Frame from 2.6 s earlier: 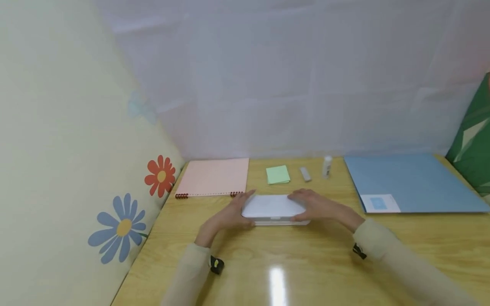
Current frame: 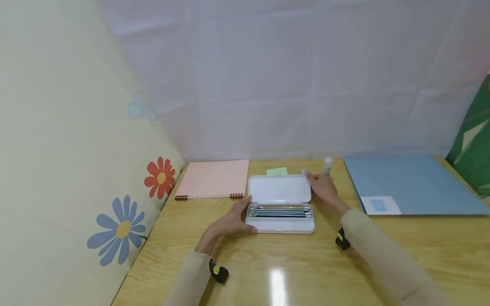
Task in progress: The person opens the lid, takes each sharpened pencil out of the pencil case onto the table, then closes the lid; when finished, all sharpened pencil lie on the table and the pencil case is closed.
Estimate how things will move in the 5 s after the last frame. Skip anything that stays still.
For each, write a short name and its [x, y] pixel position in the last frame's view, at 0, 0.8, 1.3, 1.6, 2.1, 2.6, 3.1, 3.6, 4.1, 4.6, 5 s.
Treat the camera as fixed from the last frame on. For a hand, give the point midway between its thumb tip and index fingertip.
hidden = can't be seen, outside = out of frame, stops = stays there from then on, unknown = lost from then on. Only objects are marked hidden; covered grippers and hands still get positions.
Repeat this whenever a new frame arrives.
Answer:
teal sharpened pencil: hidden hidden hidden hidden [278, 209] [278, 208] [286, 204] [323, 209] [353, 215] [362, 220] [363, 221]
right hand: [292, 179] [285, 206] [284, 211] [284, 211] [284, 212] [283, 210] [293, 205] [325, 210] [358, 218] [366, 222] [367, 222]

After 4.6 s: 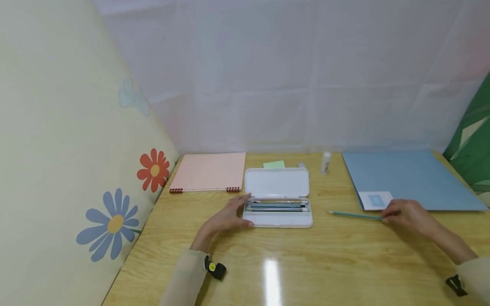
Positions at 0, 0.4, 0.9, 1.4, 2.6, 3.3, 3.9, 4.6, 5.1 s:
yellow sharpened pencil: [279, 201] [279, 201] [279, 201] [279, 201] [279, 201] [279, 202] [280, 201] [320, 195] [350, 206]
right hand: [363, 218] [364, 218] [362, 219] [322, 199] [281, 205] [280, 206] [283, 202] [318, 200] [344, 209]

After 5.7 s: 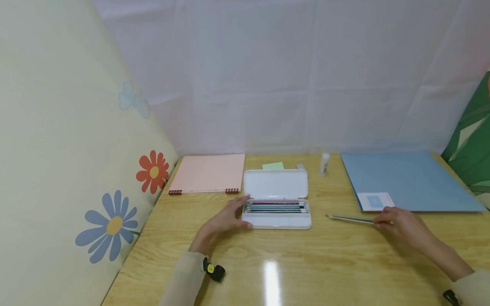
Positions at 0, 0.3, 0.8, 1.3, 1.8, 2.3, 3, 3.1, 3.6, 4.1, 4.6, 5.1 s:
yellow sharpened pencil: [358, 220] [358, 221] [358, 222] [379, 227] stops
right hand: [357, 224] [357, 225] [356, 225] [344, 222] [298, 212] [278, 209] stops

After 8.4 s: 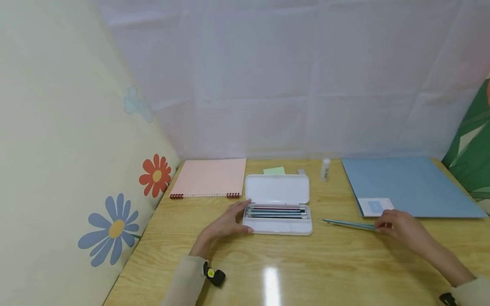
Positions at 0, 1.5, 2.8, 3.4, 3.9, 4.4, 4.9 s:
teal sharpened pencil: [354, 224] [364, 223] stops
teal sharpened pencil: hidden hidden [275, 212] [275, 211] [275, 211] [275, 210] [282, 201]
right hand: [356, 229] [314, 214] [281, 214] [281, 214] [280, 215] [281, 211] [291, 204]

